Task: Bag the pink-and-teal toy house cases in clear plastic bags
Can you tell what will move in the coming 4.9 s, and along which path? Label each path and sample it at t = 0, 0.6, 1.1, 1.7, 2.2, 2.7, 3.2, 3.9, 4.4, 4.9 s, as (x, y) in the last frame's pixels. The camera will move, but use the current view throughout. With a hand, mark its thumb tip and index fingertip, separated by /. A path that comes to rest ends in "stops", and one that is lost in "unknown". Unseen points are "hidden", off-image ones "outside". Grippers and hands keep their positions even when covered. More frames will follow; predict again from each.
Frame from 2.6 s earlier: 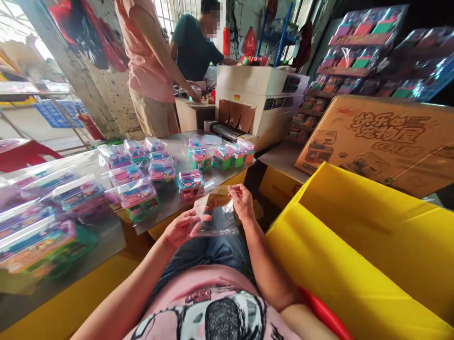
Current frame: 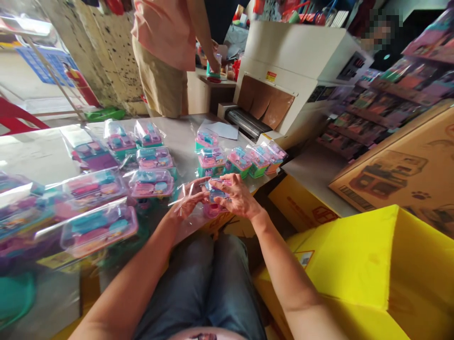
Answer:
pink-purple toy house case with blue handle: (216, 196) (220, 196) (229, 195) (234, 195) (230, 202) (233, 193) (233, 192) (240, 194) stops
clear plastic bag: (187, 207) (186, 211) (190, 209) (199, 197) (234, 209) (196, 206) (201, 204) (200, 218) (227, 229) (207, 271)
right hand: (215, 199)/(209, 184) (220, 197)/(215, 185) (228, 193)/(225, 182) (255, 198)/(254, 190) unknown

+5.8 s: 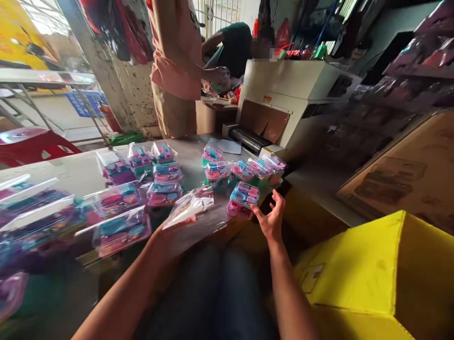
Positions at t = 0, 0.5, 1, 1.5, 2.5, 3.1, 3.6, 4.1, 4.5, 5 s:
pink-purple toy house case with blue handle: (243, 200) (244, 190) (229, 201) (225, 200) (237, 196) (235, 198) (236, 199) (234, 200) (230, 198) (228, 196)
clear plastic bag: (193, 213) (196, 213) (199, 213) (203, 211) (210, 207) (232, 203) (239, 203) (236, 202) (232, 200) (229, 196)
right hand: (249, 207)/(269, 190) (241, 202)/(253, 184) (231, 208)/(236, 185) (223, 205)/(221, 187) (254, 199)/(256, 188) (253, 204)/(255, 193) (252, 208)/(251, 197) (257, 203)/(251, 195) (253, 206)/(247, 198) (247, 212)/(244, 201)

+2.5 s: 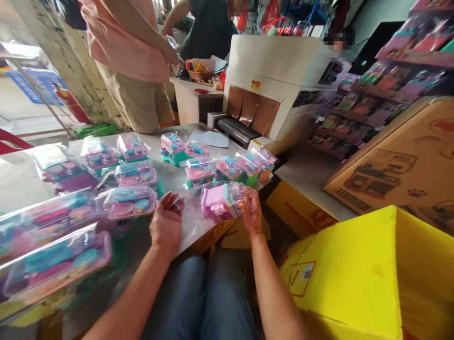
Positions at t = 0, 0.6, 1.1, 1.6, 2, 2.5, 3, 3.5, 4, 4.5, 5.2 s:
pink-purple toy house case with blue handle: (222, 201) (219, 203) (220, 203) (219, 203) (214, 202) (212, 200) (213, 204) (207, 204) (209, 206) (214, 208) (217, 213)
clear plastic bag: (190, 215) (216, 209) (224, 207) (222, 205) (217, 203) (214, 200) (215, 202) (208, 201) (210, 204) (216, 208) (219, 214)
left hand: (162, 198)/(170, 195) (208, 185)/(220, 190) (205, 183)/(210, 191) unknown
right hand: (241, 203)/(243, 190) (240, 209)/(243, 195) (239, 212)/(239, 199) (245, 206)/(239, 196) (240, 210)/(234, 199) (234, 217)/(231, 204) (235, 209)/(238, 196) (224, 204)/(224, 208) (238, 206)/(238, 206) (233, 214)/(223, 225) (239, 216)/(236, 217)

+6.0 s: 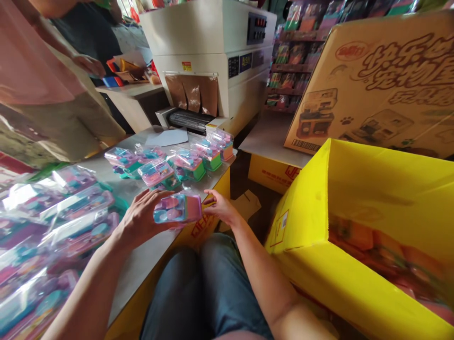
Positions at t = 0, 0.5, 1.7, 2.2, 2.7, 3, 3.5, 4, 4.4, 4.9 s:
pink-purple toy house case with blue handle: (177, 209) (177, 210) (145, 217) stops
clear plastic bag: (179, 209) (178, 209) (145, 214) stops
bagged pink-and-teal toy house case: (123, 162) (123, 162) (123, 162) (123, 162) (123, 162) (123, 162) (123, 162) (124, 161) (125, 161) (116, 154)
left hand: (179, 220)/(172, 194) (179, 222)/(172, 195) (156, 184)/(150, 165) (138, 167)/(141, 142) (152, 169)/(155, 153) (157, 174)/(161, 157) (143, 174)/(161, 161) (133, 152)/(140, 145) (133, 159)/(118, 148) (127, 149)/(104, 141)
right hand: (201, 211)/(203, 193) (203, 195)/(203, 188) (196, 226)/(195, 225) (193, 240)/(192, 238) unknown

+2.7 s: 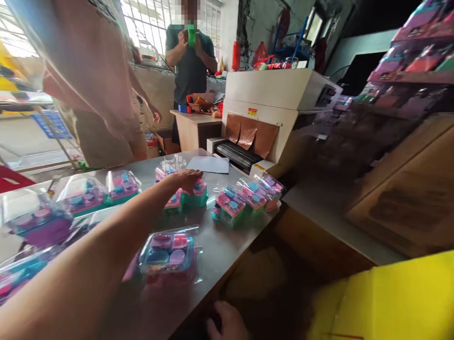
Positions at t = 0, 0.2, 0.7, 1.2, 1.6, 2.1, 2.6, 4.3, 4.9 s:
pink-purple toy house case with blue handle: (169, 261) (169, 261) (169, 261) (169, 261) (169, 261) (169, 261) (169, 261) (169, 261) (183, 233)
clear plastic bag: (171, 257) (171, 257) (171, 257) (171, 257) (171, 257) (171, 257) (171, 257) (171, 257) (184, 229)
bagged pink-and-teal toy house case: (167, 172) (167, 172) (167, 172) (169, 174) (171, 176) (168, 169) (198, 154) (229, 220) (229, 220)
pink-and-teal toy house case: (196, 193) (196, 193) (196, 193) (196, 193) (196, 193) (196, 193) (196, 193) (156, 141) (155, 232)
left hand: (193, 195)/(201, 179) (196, 204)/(206, 186) (184, 201)/(206, 191) (186, 176)/(193, 169) (179, 178)/(170, 163) (180, 169)/(164, 156) (203, 166)/(194, 131) (157, 158)/(139, 129) unknown

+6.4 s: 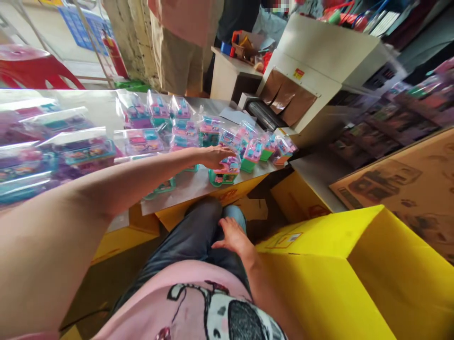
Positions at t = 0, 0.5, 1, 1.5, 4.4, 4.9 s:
clear plastic bag: hidden (228, 232) (231, 238) (200, 224) hidden hidden
left hand: (224, 167)/(237, 157) (229, 252)/(224, 237) (231, 221)/(218, 226) (180, 206)/(178, 208) unknown
right hand: (214, 246)/(217, 227) (228, 227)/(231, 218) (239, 226)/(235, 227) (234, 226)/(234, 230) (268, 223)/(265, 227) unknown

